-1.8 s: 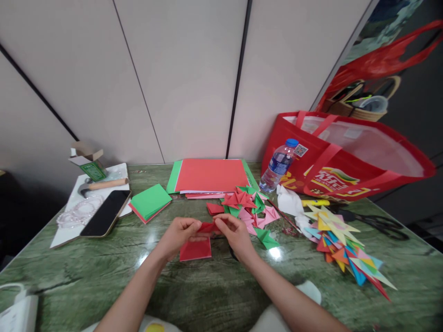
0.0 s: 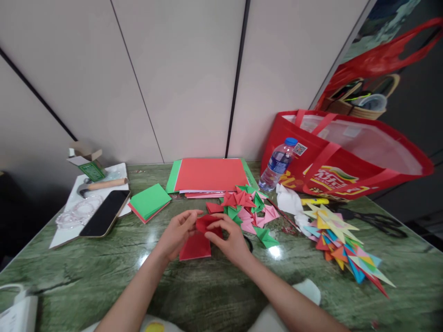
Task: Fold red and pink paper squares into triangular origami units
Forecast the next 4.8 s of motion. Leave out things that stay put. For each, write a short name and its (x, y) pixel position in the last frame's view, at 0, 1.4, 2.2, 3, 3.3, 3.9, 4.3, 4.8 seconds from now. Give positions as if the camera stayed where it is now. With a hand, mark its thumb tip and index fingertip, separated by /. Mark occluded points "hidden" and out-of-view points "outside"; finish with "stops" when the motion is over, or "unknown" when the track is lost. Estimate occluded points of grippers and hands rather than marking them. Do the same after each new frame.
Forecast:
red origami paper square: (206, 225) (207, 229) (212, 237) stops
left hand: (200, 214)/(204, 214) (204, 220)/(207, 217) (209, 232)/(209, 226) (209, 233)/(210, 229) (209, 233)/(208, 231) (210, 232)/(207, 234) stops
right hand: (207, 234)/(207, 230) (210, 233)/(205, 222) (209, 236)/(212, 220) (207, 238)/(211, 224) (208, 237)/(211, 224) (207, 240)/(209, 225) stops

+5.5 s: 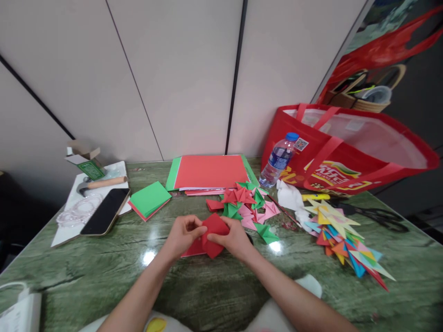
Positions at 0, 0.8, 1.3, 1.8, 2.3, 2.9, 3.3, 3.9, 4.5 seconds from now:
red origami paper square: (214, 234) (218, 226) (211, 243) (213, 242) (210, 244) (203, 239) (203, 238) (203, 238) (209, 238)
left hand: (211, 228)/(205, 234) (212, 224)/(210, 228) (209, 234)/(208, 238) (202, 234)/(213, 228) (209, 229)/(211, 234) (201, 222)/(202, 224) (201, 225)/(203, 223) (206, 229)/(208, 228) (210, 229)/(211, 224)
right hand: (208, 236)/(210, 228) (213, 227)/(214, 221) (211, 230)/(211, 224) (216, 223)/(216, 220) (214, 227)/(212, 224) (220, 224)/(210, 223) (218, 229)/(211, 222) (218, 226)/(213, 223) (214, 227)/(220, 221)

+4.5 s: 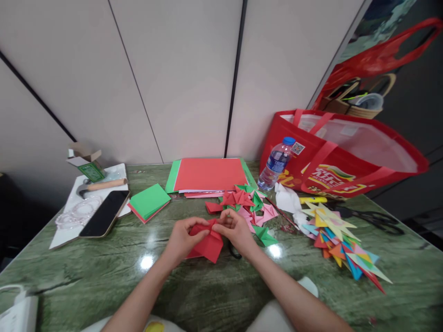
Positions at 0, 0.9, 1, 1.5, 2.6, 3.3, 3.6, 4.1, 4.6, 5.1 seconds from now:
red origami paper square: (208, 240) (207, 237) (207, 237) (206, 239) (207, 244) (208, 242) (208, 245) (207, 249) (207, 249) (201, 240)
left hand: (209, 231)/(210, 226) (209, 229)/(207, 214) (210, 230)/(207, 214) (209, 235)/(209, 230) (212, 239)/(209, 235) (211, 228)/(211, 232) (211, 230)/(210, 232) (211, 229)/(210, 232) (210, 226)/(208, 233) (198, 216)/(196, 222)
right hand: (213, 229)/(219, 223) (212, 228)/(219, 221) (213, 228)/(218, 220) (210, 231)/(213, 224) (213, 225)/(214, 233) (211, 227)/(214, 232) (210, 230)/(212, 234) (210, 232)/(213, 238) (211, 233)/(213, 239) (217, 232)/(215, 236)

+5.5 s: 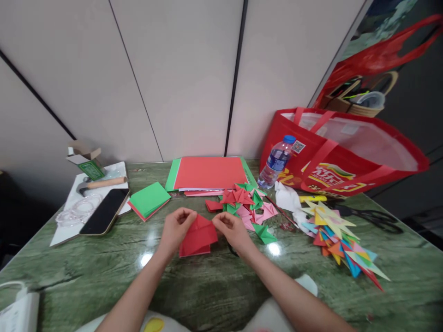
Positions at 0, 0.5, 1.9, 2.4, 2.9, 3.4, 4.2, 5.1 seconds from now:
red origami paper square: (199, 234) (208, 236) (216, 210) (218, 212) (217, 211) (216, 214) (215, 215) (209, 214)
left hand: (197, 213)/(196, 217) (207, 224)/(206, 225) (209, 225)/(212, 217) (210, 225)/(212, 217) (212, 226)/(206, 207) (212, 227)/(210, 222) (212, 226)/(209, 223) (206, 224)/(202, 221)
right hand: (213, 222)/(215, 224) (215, 223)/(216, 221) (216, 221)/(218, 223) (216, 221)/(219, 223) (216, 221)/(226, 221) (213, 225)/(226, 213) (215, 222)/(217, 220) (214, 225)/(219, 214)

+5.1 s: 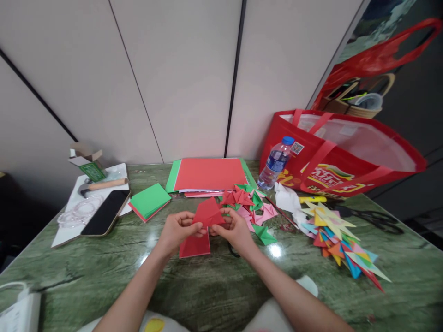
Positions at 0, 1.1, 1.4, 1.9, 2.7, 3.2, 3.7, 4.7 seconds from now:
red origami paper square: (208, 215) (201, 208) (209, 217) (212, 220) (213, 234) (212, 231) (209, 234) (205, 241)
left hand: (206, 225)/(202, 222) (199, 217)/(196, 215) (207, 227)/(203, 224) (210, 232)/(208, 229) (208, 231)/(206, 232) (210, 226)/(211, 233) (211, 226)/(211, 234) (210, 229)/(206, 233)
right hand: (213, 226)/(218, 215) (219, 220)/(221, 214) (216, 224)/(219, 222) (210, 231)/(211, 228) (217, 220)/(220, 206) (214, 223)/(214, 221) (214, 227)/(213, 230) (209, 233)/(209, 229)

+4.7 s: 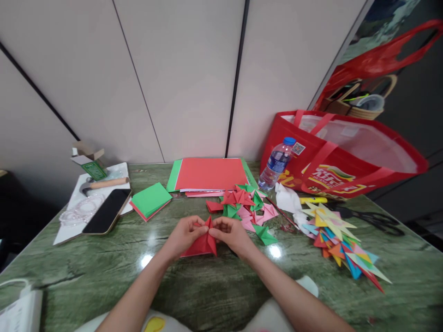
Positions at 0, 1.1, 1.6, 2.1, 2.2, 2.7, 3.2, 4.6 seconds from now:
left hand: (211, 228)/(207, 232) (214, 231)/(208, 238) (213, 234)/(208, 239) (213, 234)/(209, 240) (213, 234)/(209, 240) (215, 235)/(209, 241) (214, 231)/(208, 238) (211, 227)/(207, 232)
right hand: (210, 232)/(210, 228) (208, 240)/(221, 236) (207, 241)/(216, 234) (213, 230)/(213, 229) (213, 230)/(213, 229) (215, 224)/(215, 228) (213, 223)/(214, 228) (208, 242)/(212, 229)

